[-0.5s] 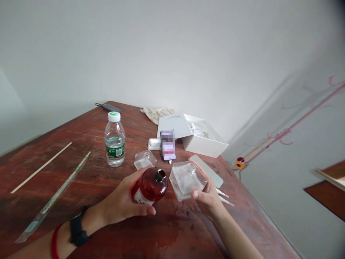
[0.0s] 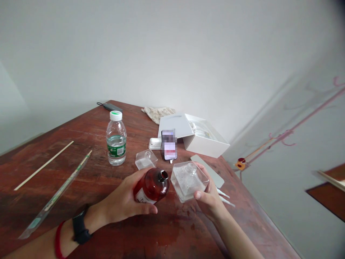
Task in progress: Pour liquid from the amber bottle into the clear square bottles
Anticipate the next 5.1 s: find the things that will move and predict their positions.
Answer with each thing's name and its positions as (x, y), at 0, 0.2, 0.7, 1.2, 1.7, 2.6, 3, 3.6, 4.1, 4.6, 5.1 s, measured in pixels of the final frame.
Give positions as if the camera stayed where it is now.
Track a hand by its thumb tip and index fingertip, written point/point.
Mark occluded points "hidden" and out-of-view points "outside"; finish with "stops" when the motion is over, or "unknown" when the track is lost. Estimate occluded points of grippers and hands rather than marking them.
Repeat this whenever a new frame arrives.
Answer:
left hand: (158, 215)/(161, 173) (158, 215)/(161, 173) (159, 216)/(162, 174) (158, 217)/(161, 173) (158, 218)/(161, 176) (159, 217)/(162, 174) (158, 218)/(161, 174) (158, 209)/(160, 173) (157, 209)/(157, 174) (157, 205)/(159, 170) (157, 209)/(158, 170)
right hand: (194, 192)/(190, 165) (196, 192)/(189, 165) (198, 191)/(188, 165) (202, 189)/(190, 163) (203, 178)/(192, 160) (195, 190)/(191, 161) (196, 191)/(187, 162) (195, 189)/(190, 161) (197, 189)/(187, 163) (195, 191)/(185, 164) (192, 191)/(187, 162)

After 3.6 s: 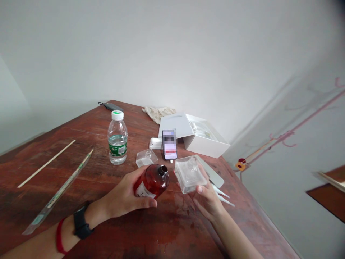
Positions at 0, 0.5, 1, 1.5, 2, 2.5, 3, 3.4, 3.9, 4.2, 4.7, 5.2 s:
amber bottle with white label: (151, 183) (152, 183) (151, 182) (153, 184) (154, 186) (154, 186) stops
large clear square bottle: (190, 175) (189, 175) (187, 176) (186, 176) (187, 176) (188, 176) (190, 178) (191, 178) (193, 179) stops
left hand: (158, 207)/(161, 172) (157, 207)/(157, 173) (158, 203)/(159, 169) (157, 208)/(158, 169) (158, 209)/(158, 171) (158, 211)/(158, 171) (158, 212)/(157, 171) (159, 213)/(159, 172) stops
right hand: (195, 188)/(190, 161) (197, 188)/(187, 163) (195, 190)/(185, 164) (192, 191)/(187, 162) (192, 190)/(189, 161) (192, 191)/(191, 159) (193, 193)/(192, 160) (194, 193)/(193, 160) (196, 195)/(194, 159) (197, 195)/(194, 159) (197, 194)/(195, 159) (198, 194)/(197, 157)

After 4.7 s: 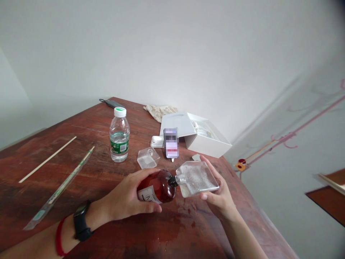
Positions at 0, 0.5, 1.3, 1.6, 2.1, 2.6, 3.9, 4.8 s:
right hand: (201, 194)/(198, 158) (201, 193)/(200, 157) (202, 194)/(200, 157) (202, 194)/(200, 156) (202, 194)/(199, 158) (202, 194)/(199, 158) (200, 197)/(206, 158) (203, 198)/(209, 166)

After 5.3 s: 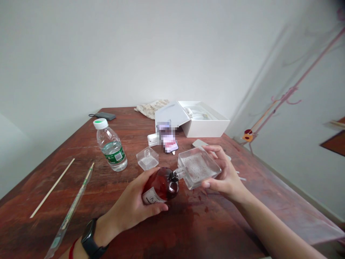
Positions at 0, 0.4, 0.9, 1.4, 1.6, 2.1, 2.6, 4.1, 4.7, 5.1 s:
amber bottle with white label: (160, 187) (160, 187) (161, 187) (160, 187) (160, 187) (161, 187) (160, 186) (154, 181) stops
large clear square bottle: (198, 168) (198, 168) (199, 168) (198, 168) (198, 167) (199, 167) (198, 166) (187, 157) (182, 156) (183, 157)
left hand: (169, 209)/(164, 171) (168, 210)/(162, 171) (169, 209)/(163, 171) (169, 210)/(163, 171) (170, 210)/(163, 171) (169, 210)/(163, 171) (169, 212)/(163, 170) (162, 201)/(155, 166) (161, 199)/(156, 166) (163, 202)/(155, 167)
right hand: (201, 186)/(204, 152) (201, 186)/(204, 152) (201, 187)/(203, 152) (201, 187)/(203, 151) (200, 187)/(203, 151) (200, 186)/(202, 151) (202, 182)/(202, 149) (191, 172)/(192, 143) (186, 171)/(187, 140) (187, 174)/(187, 141)

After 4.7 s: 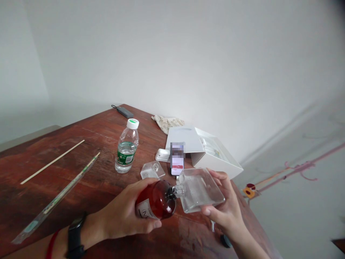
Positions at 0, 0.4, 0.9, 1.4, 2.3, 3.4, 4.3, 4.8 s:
amber bottle with white label: (156, 201) (157, 203) (158, 207) stops
large clear square bottle: (199, 190) (202, 192) (203, 194) (204, 195) stops
left hand: (162, 228)/(165, 186) (161, 234)/(163, 186) (161, 238)/(164, 190) (162, 238)/(164, 191) stops
right hand: (202, 210)/(207, 174) (204, 215)/(209, 177) (206, 218)/(209, 178) (206, 219)/(210, 178) (207, 218)/(211, 178) (203, 220)/(212, 177) stops

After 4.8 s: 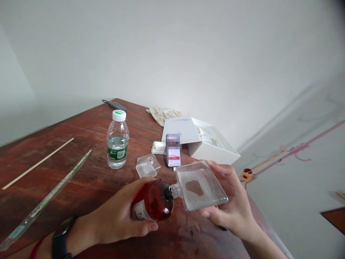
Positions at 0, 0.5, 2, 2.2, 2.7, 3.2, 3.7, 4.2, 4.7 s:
amber bottle with white label: (153, 201) (153, 200) (154, 200) (154, 200) (153, 202) (153, 205) (155, 211) stops
large clear square bottle: (200, 186) (200, 185) (200, 185) (200, 185) (200, 186) (201, 194) (205, 202) (205, 209) (204, 206)
left hand: (158, 230)/(161, 181) (158, 231)/(161, 182) (158, 231)/(160, 181) (157, 232)/(160, 180) (159, 233)/(163, 187) (156, 240)/(161, 188) (158, 251)/(165, 194) (159, 258)/(167, 200) (158, 256)/(166, 200)
right hand: (199, 214)/(208, 167) (199, 213)/(207, 166) (199, 213)/(208, 163) (200, 212)/(208, 163) (200, 217)/(208, 164) (203, 230)/(209, 170) (208, 243)/(213, 174) (209, 251)/(214, 176) (208, 249)/(212, 176)

